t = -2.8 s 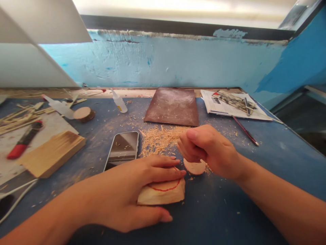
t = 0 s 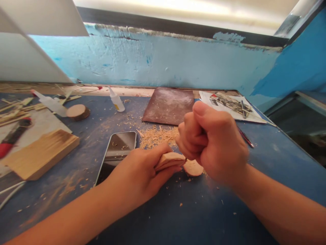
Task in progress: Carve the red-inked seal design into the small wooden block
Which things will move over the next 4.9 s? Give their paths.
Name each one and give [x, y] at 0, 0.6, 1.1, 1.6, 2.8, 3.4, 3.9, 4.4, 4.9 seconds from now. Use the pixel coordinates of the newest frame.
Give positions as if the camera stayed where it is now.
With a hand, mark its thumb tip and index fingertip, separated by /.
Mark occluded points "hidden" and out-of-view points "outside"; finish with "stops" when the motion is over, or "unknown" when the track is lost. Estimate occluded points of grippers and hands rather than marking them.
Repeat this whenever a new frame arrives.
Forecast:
wood-handled carving knife: [187, 159] [191, 157] [194, 155] [190, 157] [189, 162] [189, 162] [188, 162] [192, 159] [189, 159]
right hand: [197, 97]/[221, 146] [192, 106]/[210, 153] [205, 104]/[222, 153] [202, 102]/[219, 148] [200, 102]/[219, 145] [190, 110]/[207, 153] [198, 103]/[217, 152] [202, 102]/[219, 148] [193, 109]/[213, 151]

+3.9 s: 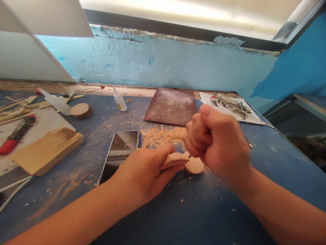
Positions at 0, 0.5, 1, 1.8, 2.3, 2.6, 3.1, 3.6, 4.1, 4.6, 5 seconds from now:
small wooden block with red seal design: [173, 161] [173, 161] [172, 160] [173, 159] [170, 172] [168, 161] [160, 162] stops
wood-handled carving knife: [191, 156] [194, 153] [192, 154] [196, 154] [197, 154] [197, 155] [196, 157] [180, 158] [183, 147] [182, 154] [179, 151]
left hand: [179, 164]/[175, 164] [180, 165]/[175, 164] [180, 164]/[175, 164] [180, 180]/[180, 147] [179, 199]/[176, 151] [175, 173]/[171, 145] [171, 170]/[167, 172] [171, 172]/[164, 177] [169, 174]/[163, 177] stops
right hand: [201, 102]/[217, 147] [204, 102]/[219, 144] [196, 108]/[213, 146] [193, 113]/[206, 142] [193, 115]/[204, 144] [191, 117]/[203, 146] [195, 116]/[211, 146] [197, 91]/[210, 131] [199, 96]/[211, 130] [201, 96]/[213, 133] [197, 99]/[207, 135]

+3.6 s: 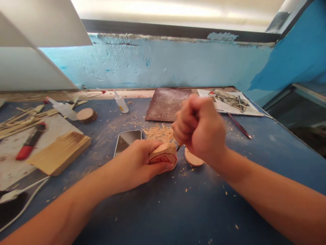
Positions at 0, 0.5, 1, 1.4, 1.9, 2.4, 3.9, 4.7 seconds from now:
small wooden block with red seal design: [163, 157] [163, 155] [162, 157] [162, 155] [162, 154] [162, 154] [162, 149] [162, 149]
wood-handled carving knife: [179, 147] [181, 138] [181, 144] [178, 142] [182, 140] [183, 136] stops
left hand: [173, 164]/[168, 168] [172, 165]/[166, 169] [173, 164]/[166, 168] [173, 163]/[165, 167] [171, 164]/[164, 168] [171, 165]/[166, 167] [172, 153]/[173, 153] [174, 157]/[175, 157]
right hand: [189, 88]/[204, 123] [193, 93]/[205, 121] [194, 92]/[206, 124] [191, 95]/[202, 126] [195, 95]/[204, 125] [198, 93]/[211, 125] [209, 73]/[214, 118] [194, 87]/[200, 120]

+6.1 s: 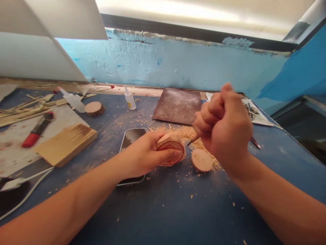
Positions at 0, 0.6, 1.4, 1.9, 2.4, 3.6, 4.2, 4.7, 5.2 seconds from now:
wood-handled carving knife: [195, 139] [203, 135] [188, 152] [189, 149] [191, 143] [188, 151] [186, 153] [196, 141] [195, 146]
left hand: [181, 155]/[182, 152] [183, 157]/[183, 156] [181, 155]/[183, 154] [181, 155]/[182, 154] [180, 153]/[181, 151] [182, 157]/[182, 157] [180, 155]/[182, 154] [177, 153]/[172, 153] [175, 153]/[171, 151]
right hand: [211, 94]/[214, 127] [230, 82]/[235, 119] [205, 96]/[208, 129] [216, 90]/[217, 125] [209, 97]/[208, 128] [206, 98]/[209, 127] [203, 101]/[205, 130] [191, 122]/[197, 136] [196, 149]/[204, 156]

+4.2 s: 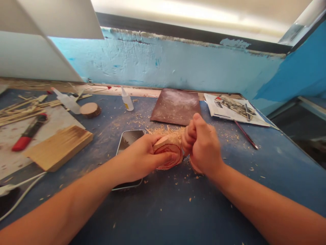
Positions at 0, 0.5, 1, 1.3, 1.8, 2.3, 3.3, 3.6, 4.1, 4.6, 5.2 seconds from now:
small wooden block with red seal design: [169, 152] [165, 150] [163, 151] [166, 151] [170, 154] [175, 160] [174, 158] stops
wood-handled carving knife: [185, 155] [195, 142] [194, 147] [194, 120] [203, 107] [207, 141] [192, 152] [197, 156] [190, 154] [185, 151] [186, 152]
left hand: [179, 157]/[181, 156] [176, 155]/[171, 155] [174, 155]/[170, 152] [178, 156]/[173, 152] [182, 159]/[176, 153] [187, 169]/[180, 158] [172, 174]/[168, 138] [173, 173]/[169, 139] [173, 170]/[169, 143] [172, 168]/[167, 140] [172, 167]/[167, 140]
right hand: [202, 102]/[205, 132] [190, 123]/[197, 138] [195, 151]/[203, 158] [185, 134]/[195, 136] [196, 136]/[201, 126] [200, 146]/[201, 153] [202, 165]/[184, 150] [205, 163]/[189, 152] [201, 164]/[184, 153] [198, 163]/[183, 150] [197, 161]/[183, 149]

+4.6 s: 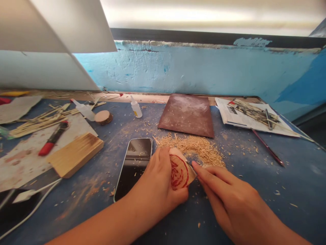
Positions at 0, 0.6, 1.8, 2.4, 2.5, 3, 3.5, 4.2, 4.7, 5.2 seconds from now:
small wooden block with red seal design: [179, 171] [180, 171] [188, 179] [183, 176] [183, 175] [183, 177] [184, 176] [185, 179] [185, 175] [182, 173]
wood-handled carving knife: [194, 168] [195, 170] [206, 169] [210, 181] [205, 177] [215, 171] [207, 178] [224, 181] [208, 178] [214, 177]
left hand: [179, 186]/[174, 153] [179, 184]/[174, 152] [178, 193]/[187, 157] [180, 193]/[179, 154] [180, 192]/[180, 156] [179, 193]/[181, 153] [179, 192]/[180, 153] [181, 197]/[179, 154] [180, 191]/[181, 157] [179, 190]/[176, 151]
right hand: [209, 184]/[192, 166] [207, 182]/[191, 166] [208, 175]/[195, 160] [219, 186]/[201, 175] [216, 186]/[200, 174] [218, 177]/[204, 165] [217, 186]/[200, 173] [224, 181]/[210, 172] [215, 186]/[199, 173] [221, 182]/[205, 171]

